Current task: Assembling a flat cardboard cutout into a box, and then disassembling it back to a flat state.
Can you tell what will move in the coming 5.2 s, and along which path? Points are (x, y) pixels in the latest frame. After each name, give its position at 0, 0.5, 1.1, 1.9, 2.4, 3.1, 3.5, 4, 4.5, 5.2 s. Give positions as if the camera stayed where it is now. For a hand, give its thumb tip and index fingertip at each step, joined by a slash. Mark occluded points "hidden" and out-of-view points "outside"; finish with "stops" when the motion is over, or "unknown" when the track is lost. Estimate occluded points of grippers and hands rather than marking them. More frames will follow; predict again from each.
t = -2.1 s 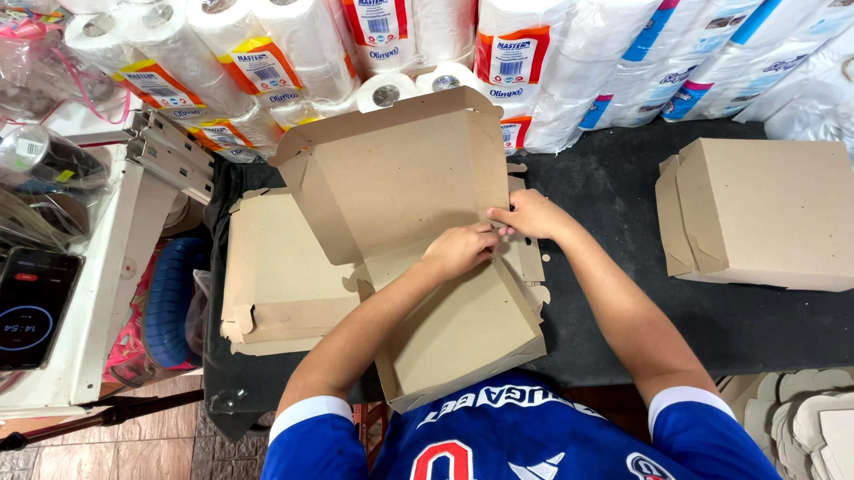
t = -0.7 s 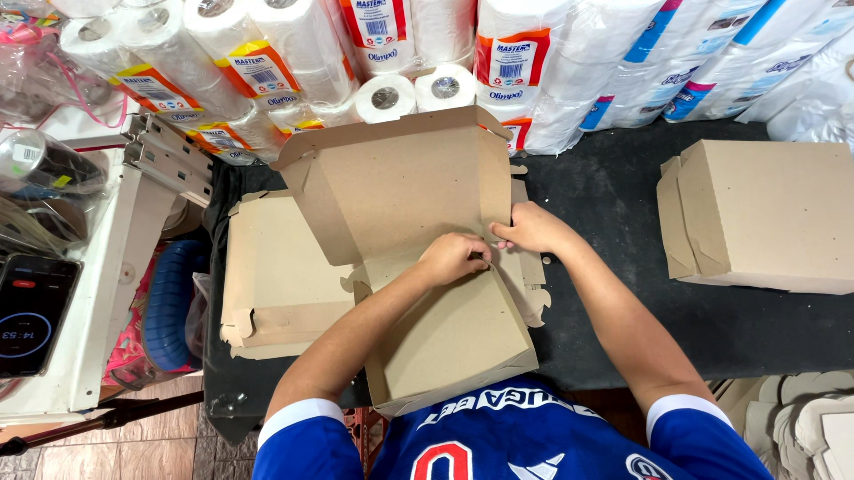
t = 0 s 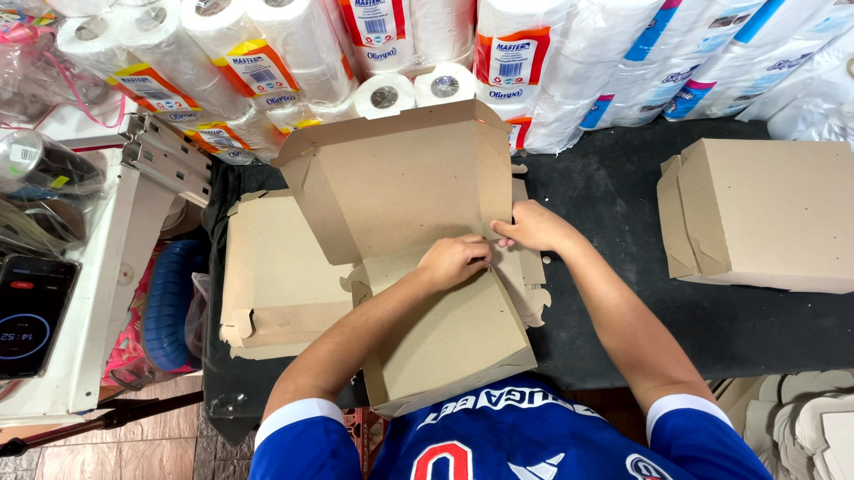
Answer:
brown cardboard box with hinged lid: (419, 253) (418, 250) (420, 251) (420, 246) (422, 247) (423, 250) (423, 251) (421, 247) (412, 252) (393, 274)
left hand: (484, 265)/(484, 262) (481, 269)/(483, 265) (486, 264)/(491, 262) (491, 264)/(496, 263) (498, 279)/(497, 259) (490, 276)/(498, 256) (490, 274)/(511, 245) (492, 274)/(496, 249) (492, 270)/(475, 257) (426, 323)/(426, 289)
right hand: (489, 225)/(495, 227) (492, 225)/(495, 227) (496, 224)/(499, 226) (499, 274)/(498, 224) (505, 265)/(504, 222) (502, 259)/(496, 230) (503, 261)/(496, 230) (493, 257)/(491, 231) (482, 252)/(470, 238) (454, 276)/(443, 274)

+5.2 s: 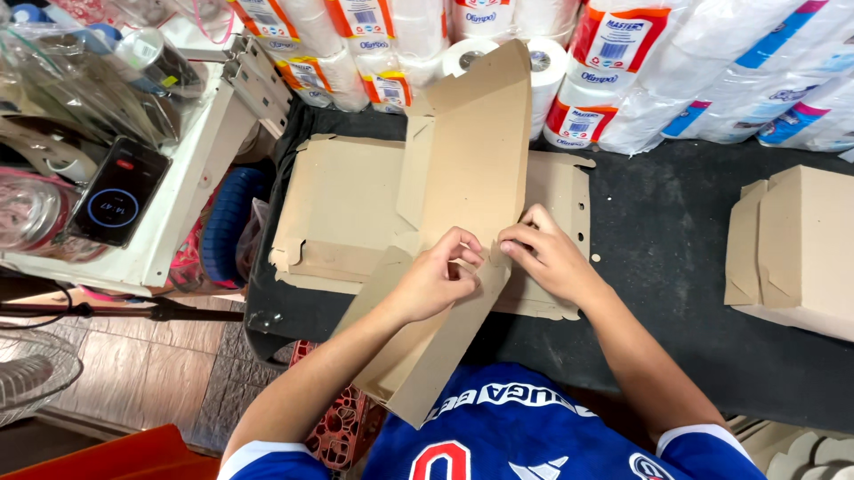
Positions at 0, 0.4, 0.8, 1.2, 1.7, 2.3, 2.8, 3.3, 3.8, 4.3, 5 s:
brown cardboard box with hinged lid: (447, 229) (446, 253) (397, 251) (385, 264) (391, 275) (402, 268) (404, 268) (391, 282) (388, 307) (359, 254) (377, 298)
left hand: (469, 282)/(476, 250) (445, 333)/(437, 302) (405, 356)/(381, 307) (401, 351)/(387, 305) (420, 345)/(408, 295) (430, 338)/(422, 297) (433, 350)/(441, 312) (379, 286)/(340, 249) (325, 245)/(295, 217) (315, 220)/(296, 190) (461, 280)/(451, 242)
right hand: (506, 244)/(495, 241) (468, 265)/(463, 258) (402, 263)/(398, 259) (398, 277)/(390, 276) (428, 290)/(418, 297) (436, 278)/(427, 276) (428, 273)/(409, 217) (422, 279)/(401, 223) (431, 308)/(407, 245) (434, 345)/(417, 270) (506, 210)/(502, 167)

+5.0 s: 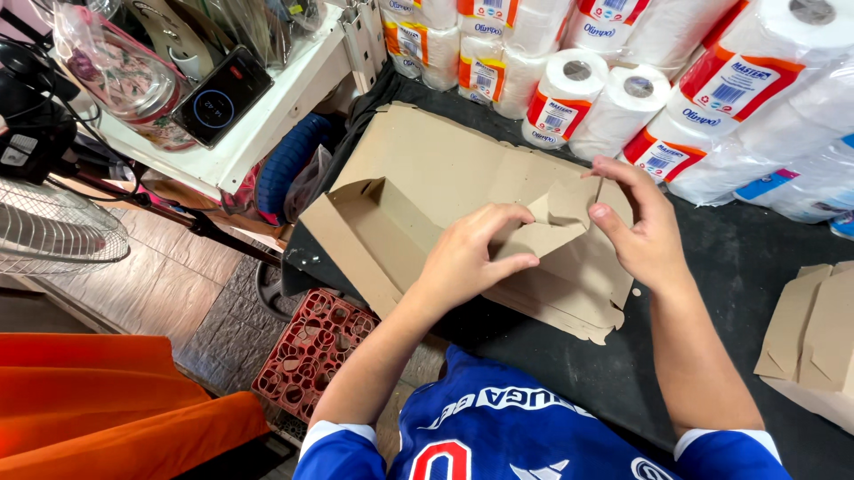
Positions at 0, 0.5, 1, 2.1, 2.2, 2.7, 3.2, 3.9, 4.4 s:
brown cardboard box with hinged lid: (440, 253) (456, 259) (473, 249) (478, 253) (479, 253) (477, 251) (487, 237) (440, 197) (417, 209)
left hand: (528, 257)/(531, 219) (565, 280)/(568, 235) (579, 258)/(586, 228) (587, 251)/(593, 235) (588, 266)/(596, 231) (562, 295)/(587, 249) (449, 289)/(477, 234) (305, 193)/(311, 99) (322, 255)/(263, 127)
right hand: (589, 205)/(597, 164) (613, 218)/(605, 201) (609, 232)/(599, 231) (624, 231)/(621, 208) (626, 225)/(623, 204) (628, 281)/(619, 199) (624, 284)/(627, 188) (544, 227)/(576, 141) (526, 218)/(579, 134)

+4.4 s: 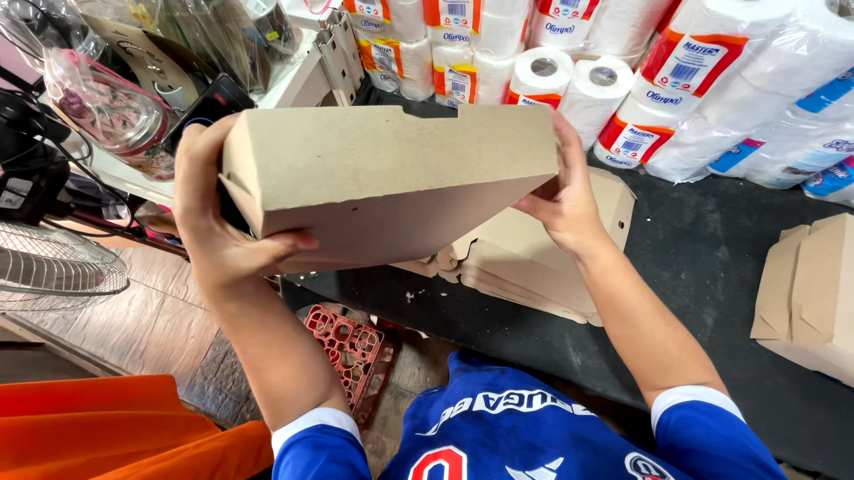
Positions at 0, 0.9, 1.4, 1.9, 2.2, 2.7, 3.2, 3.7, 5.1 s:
brown cardboard box with hinged lid: (400, 193) (457, 208) (509, 206) (505, 213) (512, 192) (515, 192) (523, 191) (528, 188) (538, 189)
left hand: (313, 237)/(247, 123) (385, 234)/(354, 179) (458, 264)/(439, 232) (432, 266)/(380, 196) (435, 245)/(428, 209) (437, 258)/(435, 219) (441, 258)/(437, 211) (447, 260)/(450, 213) (448, 265)/(442, 218)
right hand: (507, 197)/(546, 112) (534, 171)/(536, 141) (486, 158)/(468, 154) (454, 185)/(451, 180) (447, 196)/(440, 198) (449, 206)/(436, 198) (462, 202)/(450, 198) (467, 201)/(456, 195) (477, 218)/(468, 220)

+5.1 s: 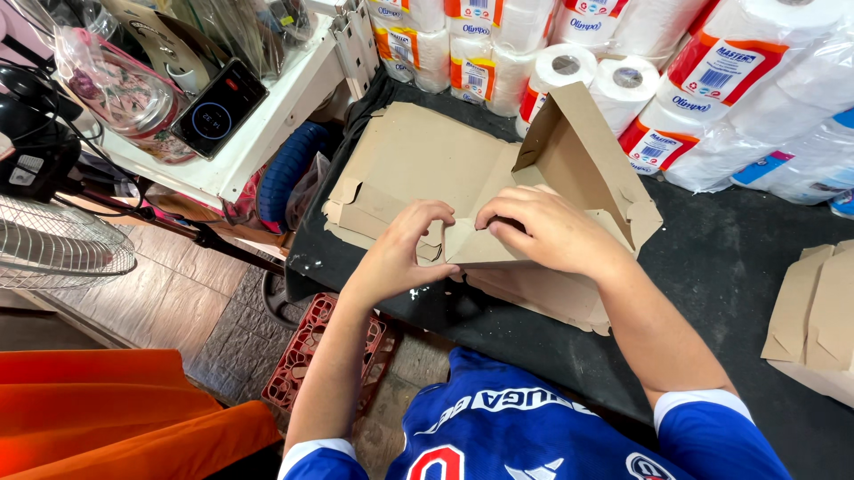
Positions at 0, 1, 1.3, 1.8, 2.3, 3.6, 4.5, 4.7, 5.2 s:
brown cardboard box with hinged lid: (554, 200) (560, 208) (563, 207) (561, 209) (560, 206) (566, 215) (569, 241) (568, 250) (577, 257)
left hand: (456, 272)/(452, 224) (469, 258)/(462, 251) (458, 242)/(452, 245) (462, 256)/(452, 255) (470, 255)/(462, 251) (511, 220)/(518, 200) (604, 228)/(636, 185) (607, 242)/(633, 192) (600, 235)/(642, 183)
right hand: (489, 226)/(479, 227) (502, 287)/(481, 252) (500, 284)/(479, 248) (491, 240)/(478, 244) (496, 234)/(482, 233) (628, 227)/(644, 207) (642, 241)/(663, 225) (650, 234)/(670, 225) (642, 249)/(671, 223)

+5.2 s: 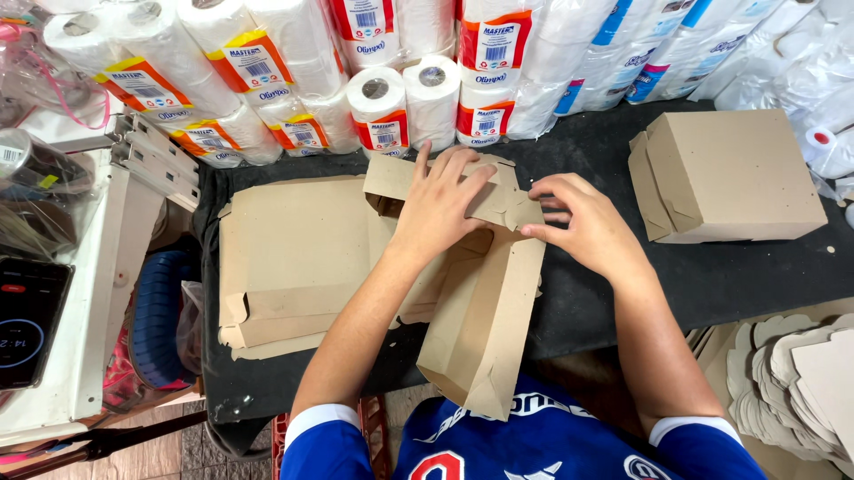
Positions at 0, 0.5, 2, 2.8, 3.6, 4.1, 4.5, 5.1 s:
brown cardboard box with hinged lid: (478, 260) (479, 262) (485, 263) (486, 261) (496, 261) (540, 274) (531, 261) (501, 248)
left hand: (485, 227)/(491, 171) (478, 223)/(478, 229) (505, 222)/(492, 199) (501, 218)/(500, 213) (388, 283)/(386, 276) (461, 307)/(457, 285) (450, 299)/(448, 283) (403, 289)/(407, 266)
right hand: (522, 229)/(531, 194) (521, 231)/(523, 207) (523, 206)/(533, 201) (527, 204)/(537, 191) (566, 203)/(562, 187) (617, 235)/(616, 214) (599, 255)/(613, 209) (555, 252)/(566, 211)

